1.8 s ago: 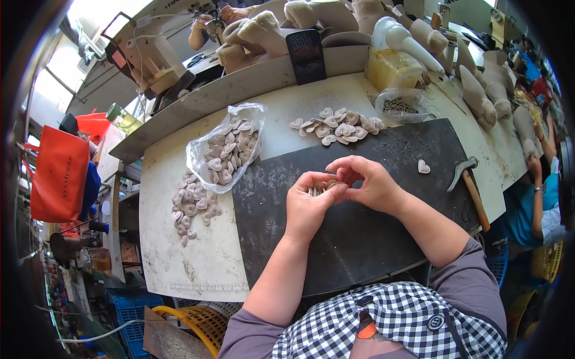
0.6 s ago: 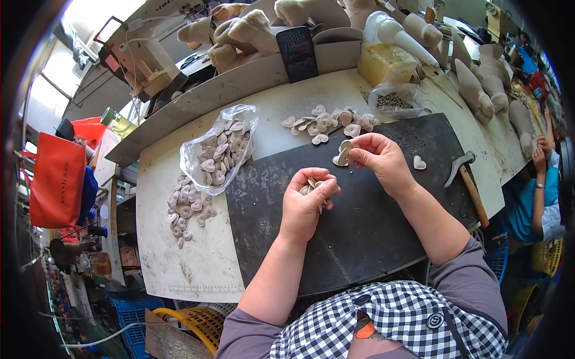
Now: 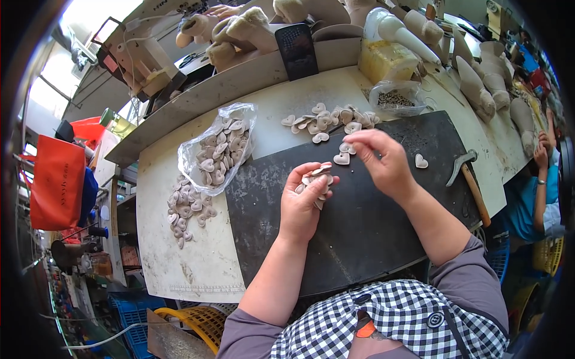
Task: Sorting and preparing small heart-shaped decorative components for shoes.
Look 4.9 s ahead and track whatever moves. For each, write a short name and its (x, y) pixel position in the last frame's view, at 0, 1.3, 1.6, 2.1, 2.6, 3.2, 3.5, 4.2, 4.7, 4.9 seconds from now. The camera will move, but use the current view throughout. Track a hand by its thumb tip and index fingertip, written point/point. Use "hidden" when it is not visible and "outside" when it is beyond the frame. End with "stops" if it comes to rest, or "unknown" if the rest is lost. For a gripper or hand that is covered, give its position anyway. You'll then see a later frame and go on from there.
handful of beige heart pieces: (314, 184) (317, 190) (316, 193) (319, 194) (323, 188) (272, 186) (276, 181) (267, 181) stops
pile of beige heart pieces: (331, 121) (331, 121) (331, 121) (331, 121) (331, 121) (313, 122) (312, 126) (308, 172) (306, 179) (309, 184)
left hand: (323, 179)/(317, 162) (329, 183)/(320, 169) (332, 185)/(321, 175) (332, 185)/(322, 175) (335, 181)/(326, 170) (279, 174)/(263, 167) (276, 169)/(262, 164) (264, 168)/(252, 167) stops
right hand: (353, 151)/(350, 144) (354, 141)/(350, 131) (359, 147)/(359, 138) (359, 144)/(357, 132) (344, 169)/(342, 137) (312, 153)/(308, 130) (300, 122)/(314, 101) (332, 117)/(335, 104) (299, 161)/(288, 154) (313, 159)/(301, 152)

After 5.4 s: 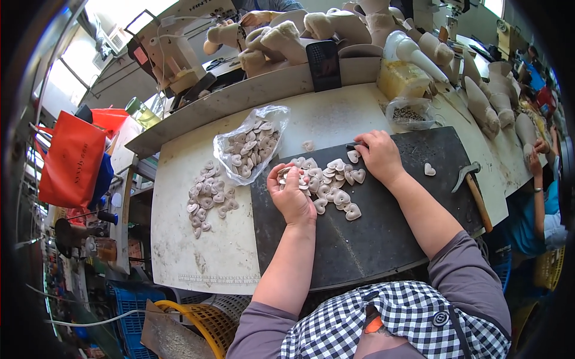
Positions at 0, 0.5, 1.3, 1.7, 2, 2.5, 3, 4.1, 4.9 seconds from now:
clear plastic bag of heart pieces: (251, 144) (251, 144) (251, 149) (241, 142) (254, 142) (220, 125) (228, 141) (239, 139) (239, 139)
handful of beige heart pieces: (292, 178) (275, 152) hidden hidden hidden hidden hidden hidden hidden
pile of beige heart pieces: (331, 183) (331, 183) (331, 183) (331, 183) (331, 183) (331, 183) (331, 183) (328, 172) (330, 185)
left hand: (293, 168)/(280, 165) (290, 146)/(281, 136) (230, 142)/(226, 120) (203, 134)/(194, 126) (245, 129)/(231, 95) (188, 75)/(189, 78) (208, 104)/(204, 105) (344, 183)/(350, 172) (321, 181)/(316, 171)
right hand: (358, 147)/(358, 143) (358, 144)/(358, 143) (354, 143)/(355, 144) (353, 143)/(355, 144) (352, 143)/(354, 144) (349, 143)/(350, 145) (348, 144)/(350, 145) (348, 147)/(347, 144) (346, 171)/(330, 162)

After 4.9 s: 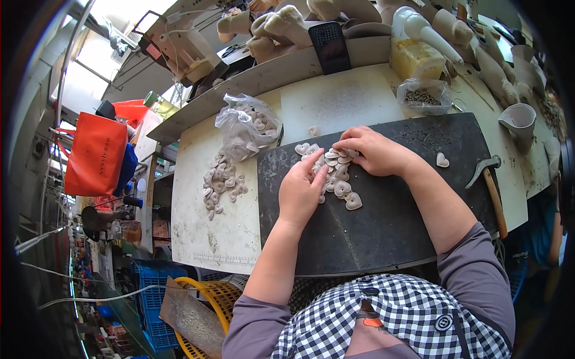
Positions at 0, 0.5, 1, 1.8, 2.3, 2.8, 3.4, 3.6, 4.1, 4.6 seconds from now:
black metal punch rod: hidden hidden (358, 155) (358, 155) (358, 155) (358, 155) (353, 150) (354, 155) (356, 171) (356, 171)
single beige heart ornament: (442, 161) (442, 161) (442, 161) (442, 161) (442, 161) (442, 161) (442, 161) (442, 161) (442, 157) (387, 190)
pile of beige heart pieces: (333, 171) (333, 175) (332, 175) (332, 175) (332, 175) (332, 175) (330, 173) (312, 175) (310, 182) (310, 182)
left hand: (325, 167)/(322, 157) (323, 156)/(327, 155) (297, 128)/(316, 131) (215, 101)/(222, 109) (232, 123)/(226, 132) (229, 151)/(222, 157) (347, 187)/(338, 166) (324, 180)/(319, 174) (314, 176)/(313, 180) (381, 193)/(382, 186)
right hand: (354, 157)/(337, 147) (350, 144)/(342, 138) (341, 139)/(337, 128) (344, 134)/(341, 128) (343, 137)/(340, 133) (344, 137)/(340, 134) (351, 150)/(345, 145) (365, 150)/(357, 147) (442, 160)/(447, 151) (394, 192)/(392, 184)

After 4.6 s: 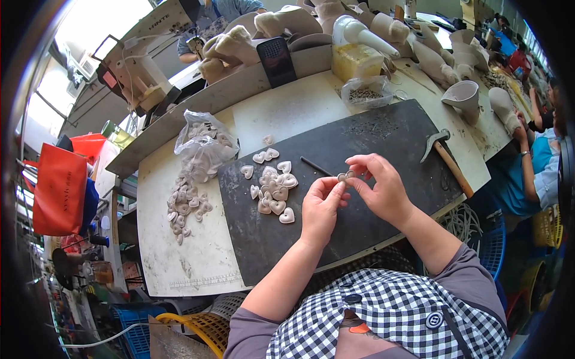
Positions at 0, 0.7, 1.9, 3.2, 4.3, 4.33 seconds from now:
single beige heart ornament: (347, 177) (344, 187) (334, 179) (336, 183) (348, 197) (348, 197)
left hand: (342, 184)/(341, 178) (342, 188)/(344, 184) (334, 180)/(337, 173) (340, 186)/(342, 182) (346, 202)/(346, 197) (347, 205)/(348, 200)
right hand: (354, 178)/(350, 172) (352, 187)/(351, 181) (366, 97)/(370, 95) (348, 182)/(349, 179) (361, 193)/(357, 185) (363, 197)/(358, 188)

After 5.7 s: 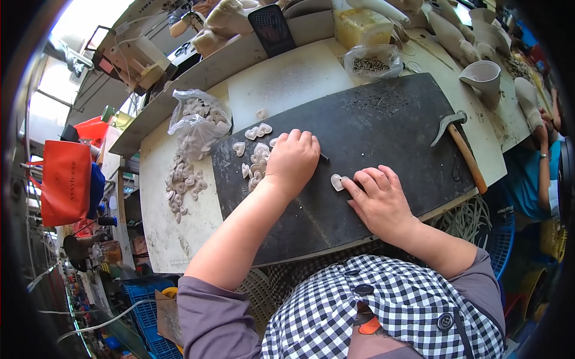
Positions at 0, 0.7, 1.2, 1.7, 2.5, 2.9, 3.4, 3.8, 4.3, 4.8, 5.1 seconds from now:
wooden-handled hammer: (461, 146) (461, 146) (461, 146) (460, 142) (386, 166) (402, 161) (396, 159) (442, 139) (441, 145) (443, 138) (363, 153)
black metal punch rod: (321, 155) (322, 172) (322, 170) (338, 171) (340, 169) (336, 176) (302, 183) (346, 190) (312, 185) (260, 233) (253, 233)
single beige heart ornament: (339, 182) (339, 183) (338, 184) (342, 182) (342, 182) (342, 182) (342, 182) (342, 179) (307, 176) (291, 177) (291, 177)
left hand: (306, 151)/(309, 141) (333, 177)/(330, 173) (328, 173)/(331, 169) (335, 177)/(339, 174) (340, 181)/(344, 175) (338, 178)/(336, 174) (316, 182)/(318, 181) (345, 191)/(346, 176) (309, 188)/(309, 170) (264, 216)/(261, 212) (257, 218)/(253, 213)
right hand: (353, 203)/(348, 181) (354, 202)/(348, 181) (354, 202)/(347, 181) (447, 156)/(455, 135) (397, 193)/(406, 177) (402, 182)/(410, 170) (400, 172)/(407, 162) (447, 151)/(455, 142) (393, 177)/(394, 164) (452, 154)/(456, 133) (379, 170)/(381, 159)

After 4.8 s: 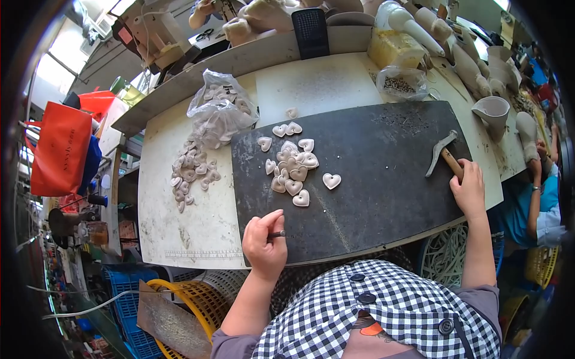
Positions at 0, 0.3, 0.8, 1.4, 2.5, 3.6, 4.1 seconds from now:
wooden-handled hammer: (451, 162) (388, 166) (415, 150) (452, 164) stops
black metal punch rod: (277, 234) (268, 234) (269, 231) (324, 239) hidden hidden hidden
left hand: (282, 217)/(281, 212) (273, 218)/(271, 213) (274, 218)/(273, 212) (330, 232)/(330, 218) (348, 193)/(349, 171) (369, 239)/(372, 192) (358, 263)/(370, 231)
right hand: (458, 177)/(463, 159) (400, 184)/(402, 174) (417, 161)/(420, 153) (383, 184)/(380, 158) (398, 130)/(400, 130) (361, 167)/(371, 132) (366, 226)/(363, 194)

